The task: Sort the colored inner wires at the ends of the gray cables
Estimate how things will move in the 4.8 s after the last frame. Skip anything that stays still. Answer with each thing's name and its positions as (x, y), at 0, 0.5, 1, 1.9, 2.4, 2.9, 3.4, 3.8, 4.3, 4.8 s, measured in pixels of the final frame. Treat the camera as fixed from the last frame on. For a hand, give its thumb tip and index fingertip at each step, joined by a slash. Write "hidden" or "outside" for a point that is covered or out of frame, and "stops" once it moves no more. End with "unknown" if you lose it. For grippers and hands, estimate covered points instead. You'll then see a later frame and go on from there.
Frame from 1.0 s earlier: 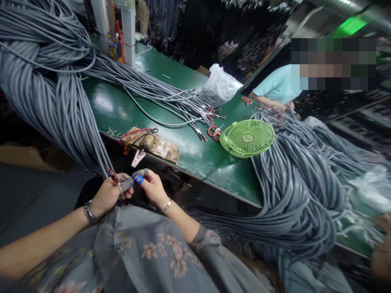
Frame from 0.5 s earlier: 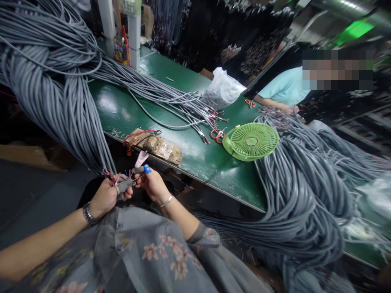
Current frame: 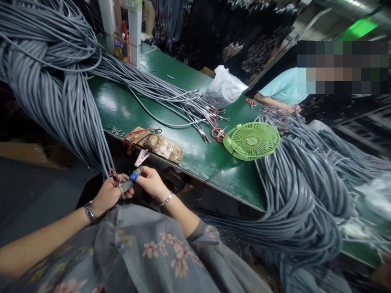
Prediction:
bunch of gray cables with colored wire ends: (118, 182) (117, 179) (117, 180) (115, 171) (112, 173) (112, 173) (113, 173) (110, 175) (115, 176) (117, 172)
left hand: (138, 185)/(126, 192) (135, 178)/(129, 182) (135, 181)/(130, 186) (132, 175)/(128, 176) (130, 175)/(125, 177) (129, 176)/(125, 178) (130, 176)/(126, 176) (128, 177)/(124, 180) (134, 177)/(128, 179) (135, 176)/(130, 178)
right hand: (125, 177)/(134, 178) (130, 172)/(135, 175) (136, 167)/(141, 171) (140, 162)/(136, 172) (141, 209)/(151, 214) (144, 211)/(154, 214) (154, 196)/(153, 197) (153, 201)/(153, 200) (149, 154)/(144, 167) (142, 145)/(140, 159)

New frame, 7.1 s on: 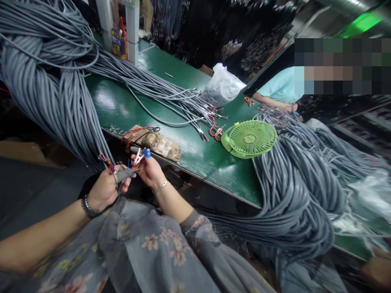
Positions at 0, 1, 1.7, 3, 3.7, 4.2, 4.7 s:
right hand: (142, 145)/(133, 153) (141, 146)/(136, 153) (146, 142)/(134, 153) (145, 143)/(133, 152) (127, 172)/(131, 171) (128, 172)/(133, 173) (143, 144)/(135, 154)

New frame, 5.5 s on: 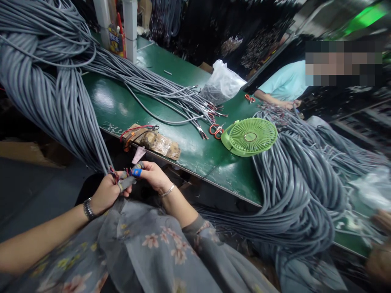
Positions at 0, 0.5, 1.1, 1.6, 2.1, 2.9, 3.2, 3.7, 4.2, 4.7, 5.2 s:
bunch of gray cables with colored wire ends: (117, 179) (117, 175) (115, 176) (111, 175) (116, 171) (116, 173) (113, 173) stops
left hand: (137, 183)/(131, 186) (136, 175)/(130, 182) (134, 176)/(130, 183) (131, 176)/(126, 180) (136, 172)/(131, 176) (136, 174)/(131, 178) (134, 173)/(129, 178) (135, 170)/(130, 175) (131, 174)/(126, 177) (129, 167)/(126, 170) (131, 170)/(127, 172)
right hand: (129, 174)/(134, 173) (134, 173)/(136, 171) (129, 170)/(137, 173) (143, 154)/(139, 165) (138, 146)/(137, 157) (146, 145)/(135, 153) (138, 147)/(135, 153) (142, 143)/(134, 153) (146, 144)/(135, 152) (138, 147)/(135, 153) (138, 148)/(135, 153)

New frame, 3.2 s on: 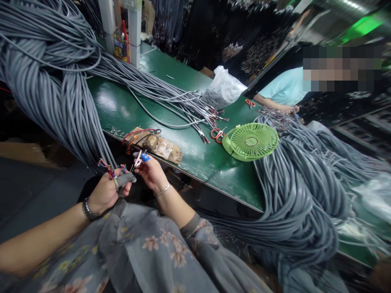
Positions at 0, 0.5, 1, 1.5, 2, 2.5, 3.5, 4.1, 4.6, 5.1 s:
bunch of gray cables with colored wire ends: (115, 176) (116, 174) (113, 177) (114, 173) (114, 174) (112, 179) (118, 181) (114, 182) (122, 181) (115, 180)
left hand: (136, 176)/(130, 181) (137, 173)/(131, 178) (133, 176)/(128, 180) (131, 169)/(127, 173) (132, 173)/(128, 174) (132, 177)/(127, 180) (136, 194)/(144, 176) (136, 182)/(140, 177) (141, 188)/(132, 188) (137, 180)/(129, 184)
right hand: (140, 149)/(137, 156) (144, 146)/(135, 155) (148, 147)/(137, 155) (140, 150)/(136, 156) (140, 151)/(136, 155) (148, 154)/(141, 163) (124, 183)/(125, 180) (131, 180)/(133, 179) (129, 176)/(135, 177) (133, 171)/(139, 177)

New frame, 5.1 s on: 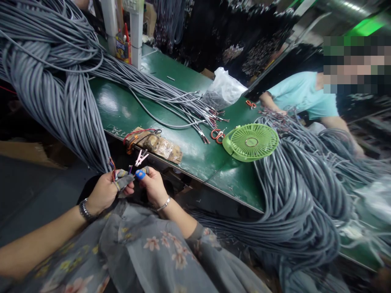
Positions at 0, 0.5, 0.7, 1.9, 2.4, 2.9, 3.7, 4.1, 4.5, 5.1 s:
right hand: (134, 170)/(140, 176) (128, 172)/(135, 173) (130, 171)/(136, 174) (128, 173)/(134, 174) (129, 173)/(135, 176) (138, 167)/(136, 173) (131, 175)/(137, 176) (131, 174)/(137, 176) (142, 167)/(145, 171) (130, 172)/(136, 174)

